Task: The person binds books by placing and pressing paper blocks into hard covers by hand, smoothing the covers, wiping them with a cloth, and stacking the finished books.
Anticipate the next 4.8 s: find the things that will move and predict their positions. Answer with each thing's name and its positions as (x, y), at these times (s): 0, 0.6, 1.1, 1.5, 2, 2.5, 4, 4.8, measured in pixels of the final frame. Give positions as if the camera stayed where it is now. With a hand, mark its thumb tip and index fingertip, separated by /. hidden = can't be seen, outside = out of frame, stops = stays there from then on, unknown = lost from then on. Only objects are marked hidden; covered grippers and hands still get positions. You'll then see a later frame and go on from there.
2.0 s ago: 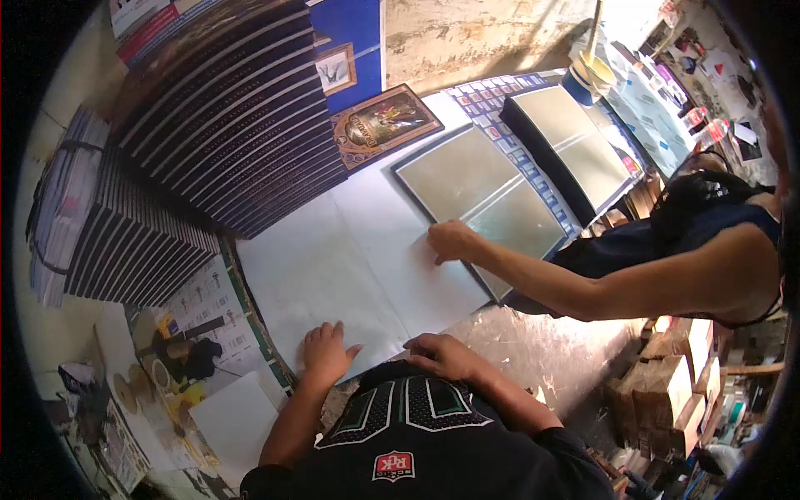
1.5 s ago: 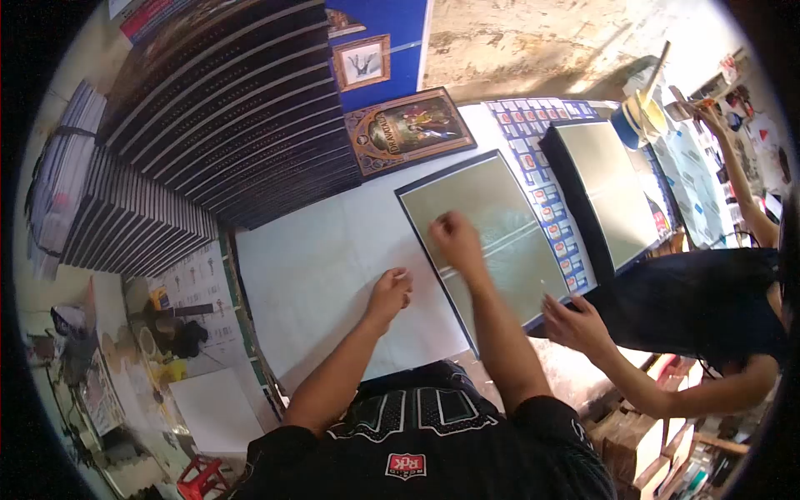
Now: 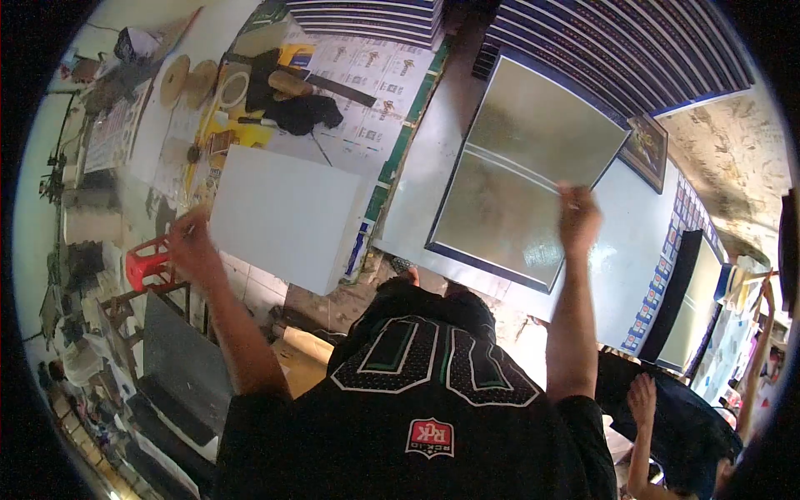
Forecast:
navy illustrated hard book cover: (516, 169) (532, 161) stops
white paper block: (285, 215) (308, 245) (516, 234) (515, 235) (507, 228) (507, 226) stops
left hand: (203, 210)/(199, 209) (175, 269)/(180, 252) (431, 195)/(424, 179) (458, 195)/(450, 184) (456, 187)/(441, 183) (453, 188)/(443, 181) (451, 189)/(439, 170) (451, 186)/(442, 164)
right hand: (552, 192)/(556, 188) (378, 271)/(356, 256) (591, 260)/(608, 251) (580, 251)/(585, 239) (575, 239)/(575, 235) (574, 235)/(572, 232) (581, 237)/(583, 231) (579, 241)/(584, 231)

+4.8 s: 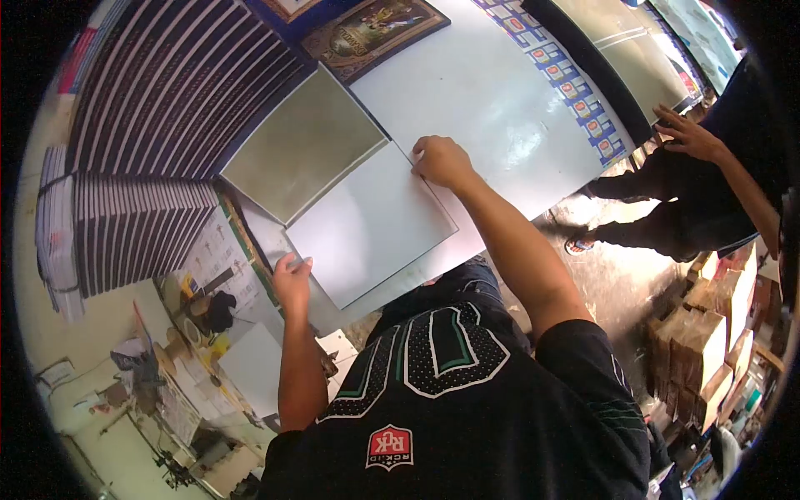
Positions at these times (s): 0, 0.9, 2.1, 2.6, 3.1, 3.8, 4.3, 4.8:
navy illustrated hard book cover: (320, 169) (320, 169) (320, 169) (320, 169) (320, 172) (364, 178) (380, 169) (368, 168)
white paper block: (370, 225) (360, 230) (363, 220) (361, 221) (357, 230) (364, 249) stops
left hand: (308, 259)/(292, 252) (308, 258)/(286, 250) (309, 247)/(289, 238) (387, 200)/(362, 181) (393, 278)/(374, 253) (359, 302)/(353, 282) (354, 301)/(353, 284) (350, 304)/(351, 284)
right hand: (419, 167)/(417, 152) (412, 164)/(418, 157) (415, 161)/(420, 151) (412, 161)/(415, 144) (345, 99)/(332, 91) (385, 78)/(376, 94) (348, 119)/(355, 138) (359, 117)/(368, 143)

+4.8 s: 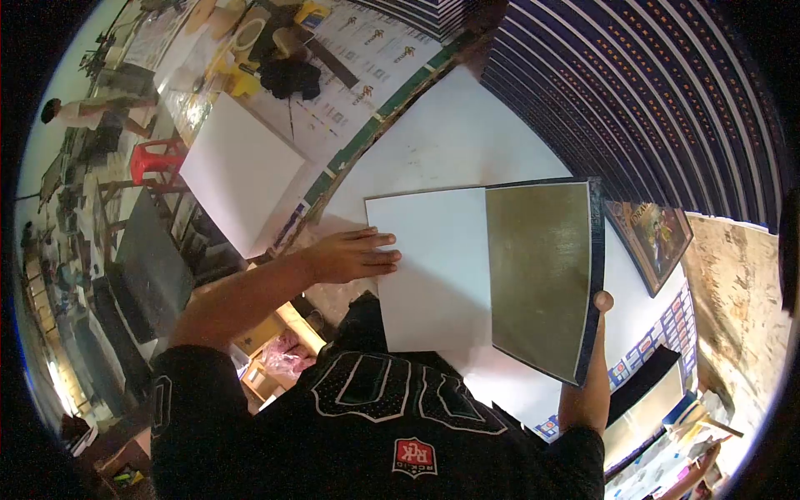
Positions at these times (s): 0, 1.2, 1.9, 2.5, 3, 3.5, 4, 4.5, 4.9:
navy illustrated hard book cover: (525, 269) (407, 270) (422, 272) (442, 311) (497, 303) (501, 290) (431, 305) (427, 309) (490, 360)
black cloth: (291, 79) (291, 79) (291, 79) (291, 79) (295, 69) (280, 35) (616, 204) outside (255, 48)
left hand: (368, 268)/(391, 264) (365, 268)/(358, 230) (388, 333)/(385, 322) (368, 309)/(381, 283) (298, 77)/(285, 55) (293, 53)/(280, 36) (590, 200)/(602, 171) (304, 14)/outside (290, 91)/(279, 55)
right hand: (585, 289)/(550, 263) (363, 279)/(403, 235) (364, 272)/(407, 237) (477, 338)/(499, 306) (550, 374)/(588, 337) (547, 358)/(574, 324) (488, 327)/(517, 290) (480, 378)/(513, 343) (519, 424)/(553, 403)

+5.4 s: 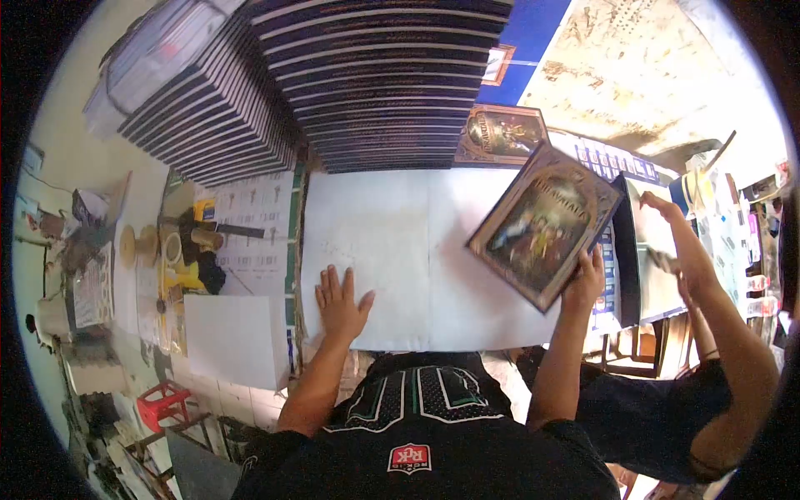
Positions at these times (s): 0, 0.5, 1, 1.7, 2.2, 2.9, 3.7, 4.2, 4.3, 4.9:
navy illustrated hard book cover: (545, 225) (510, 131) (507, 130) (506, 131) stops
right hand: (579, 248)/(586, 234) (517, 151)/(527, 150) (502, 155)/(500, 165) (475, 156)/(475, 168) (430, 245)/(436, 252) (399, 279)/(403, 267) (412, 280)/(423, 264) (444, 295)/(453, 276) (451, 315)/(456, 301) (458, 329)/(459, 319)

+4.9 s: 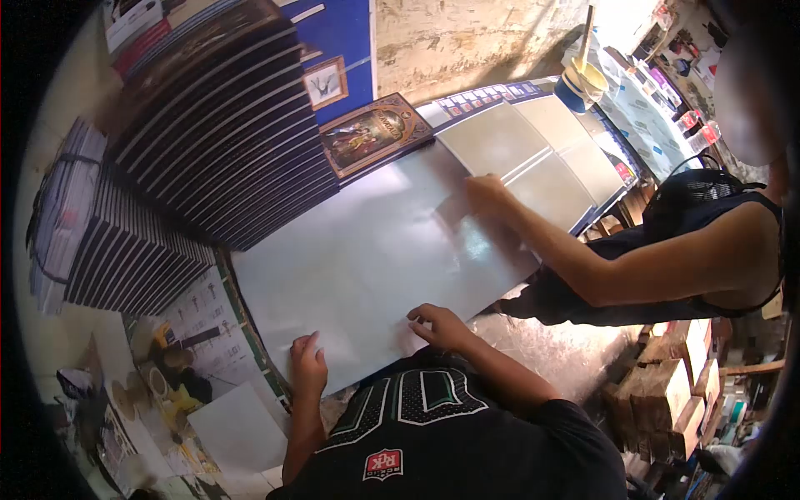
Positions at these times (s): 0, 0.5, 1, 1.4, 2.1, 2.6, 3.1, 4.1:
navy illustrated hard book cover: (519, 172) (519, 172) (448, 238) (429, 250) (334, 269) (321, 264) stops
white paper block: (235, 429) (235, 429) (235, 429) (235, 429) (235, 429) (235, 429) (258, 440) (348, 318)
left hand: (324, 349)/(315, 331) (340, 304)/(342, 302) (383, 240)/(386, 244) (356, 251)/(360, 252) (223, 356)/(221, 357) outside (239, 484)/(233, 478) (291, 342)/(287, 343)
right hand: (413, 324)/(410, 315) (403, 353)/(400, 344) (477, 168)/(482, 169) (468, 194)/(464, 190) (361, 217)/(359, 201) (297, 441)/(261, 437) (275, 423)/(257, 422) (392, 273)/(395, 269)

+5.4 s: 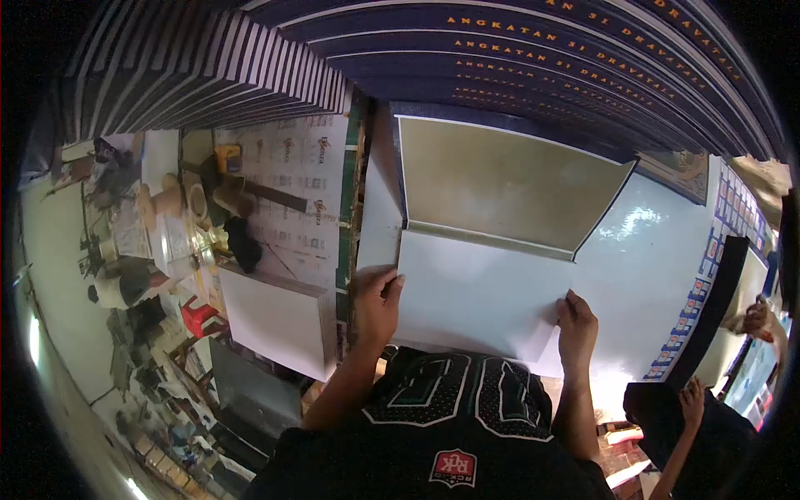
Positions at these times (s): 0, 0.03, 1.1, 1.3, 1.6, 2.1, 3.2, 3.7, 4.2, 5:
white paper block: (481, 295) (481, 295) (474, 297) (474, 296) (473, 291) (472, 279) (472, 272) (480, 282) (487, 280) (469, 293)
left hand: (400, 278)/(395, 271) (399, 278)/(394, 271) (400, 276)/(393, 268) (400, 276)/(393, 269) (400, 274)/(390, 264) (400, 268)/(387, 255) (399, 268)/(382, 241) (401, 286)/(386, 255) (392, 280)/(387, 259) (494, 302)/(497, 272)
right hand: (564, 301)/(568, 291) (563, 301)/(568, 292) (565, 301)/(567, 293) (566, 300)/(567, 294) (567, 297)/(569, 292) (566, 303)/(571, 296) (566, 300)/(575, 292) (564, 301)/(564, 300) (565, 291)/(568, 287) (530, 311)/(537, 290)

